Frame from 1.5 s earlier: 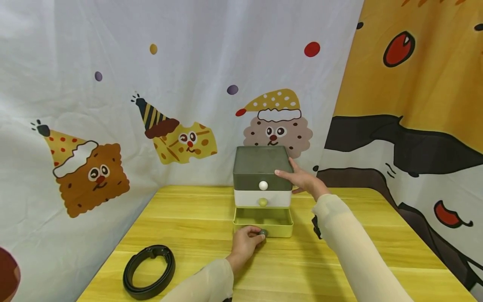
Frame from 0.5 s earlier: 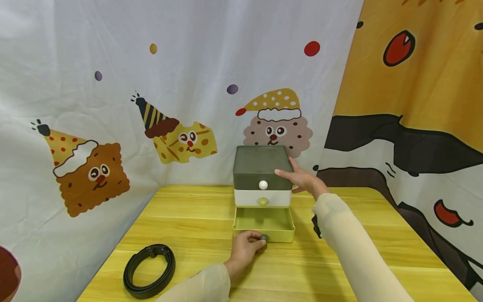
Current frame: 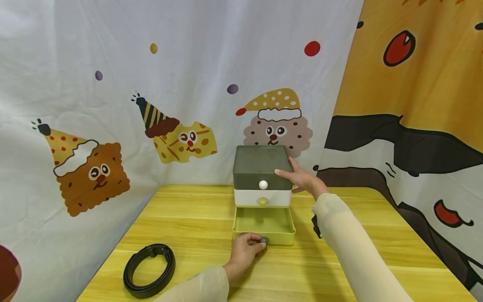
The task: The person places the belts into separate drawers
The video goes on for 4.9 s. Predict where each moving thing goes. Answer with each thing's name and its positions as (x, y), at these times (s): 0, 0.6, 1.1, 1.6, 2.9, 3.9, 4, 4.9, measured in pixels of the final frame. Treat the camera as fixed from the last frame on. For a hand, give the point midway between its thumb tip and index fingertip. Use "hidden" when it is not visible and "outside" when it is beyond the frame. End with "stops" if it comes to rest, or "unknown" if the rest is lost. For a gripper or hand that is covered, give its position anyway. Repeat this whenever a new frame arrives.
left hand: (266, 244) (266, 245) (265, 244) (259, 242) (225, 217) (191, 209) (188, 210) (157, 230)

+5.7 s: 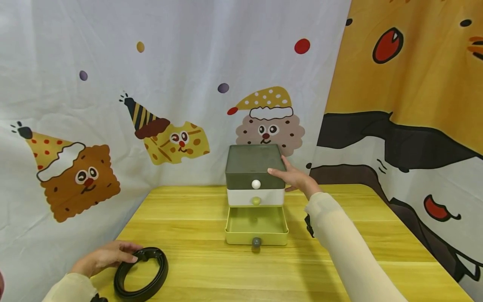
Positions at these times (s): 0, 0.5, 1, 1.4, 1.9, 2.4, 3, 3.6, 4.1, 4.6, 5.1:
coiled black belt: (141, 274) (142, 274) (152, 266) (160, 256) (172, 245) (184, 233) (192, 226) (207, 221) (219, 222) (230, 221) (242, 222)
left hand: (139, 256) (138, 258) (145, 250) (150, 243) (161, 235) (171, 225) (180, 218) (195, 212) (206, 212) (218, 212) (230, 212)

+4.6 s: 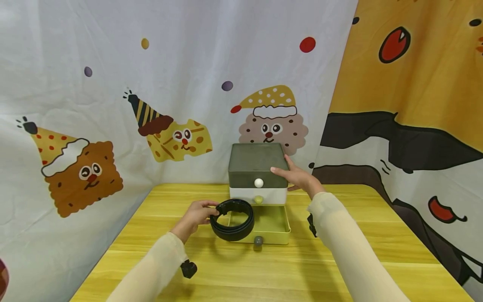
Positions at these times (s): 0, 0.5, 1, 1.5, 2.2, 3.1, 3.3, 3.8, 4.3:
coiled black belt: (232, 220) (244, 221) (252, 224) (254, 222) (258, 220) stops
left hand: (220, 210) (232, 211) (239, 213) (241, 212) (245, 212) (243, 211) (244, 215) (249, 220) (250, 221)

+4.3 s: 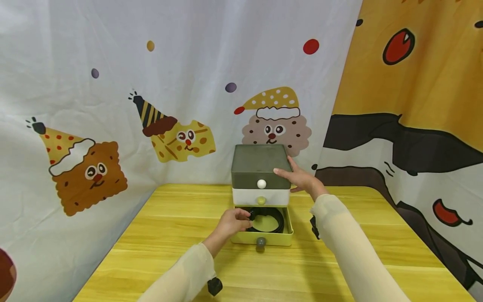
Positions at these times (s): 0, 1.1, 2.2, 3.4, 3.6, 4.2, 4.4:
left hand: (253, 222) (260, 241) (261, 246) (263, 244) (263, 241) (264, 233) (264, 231)

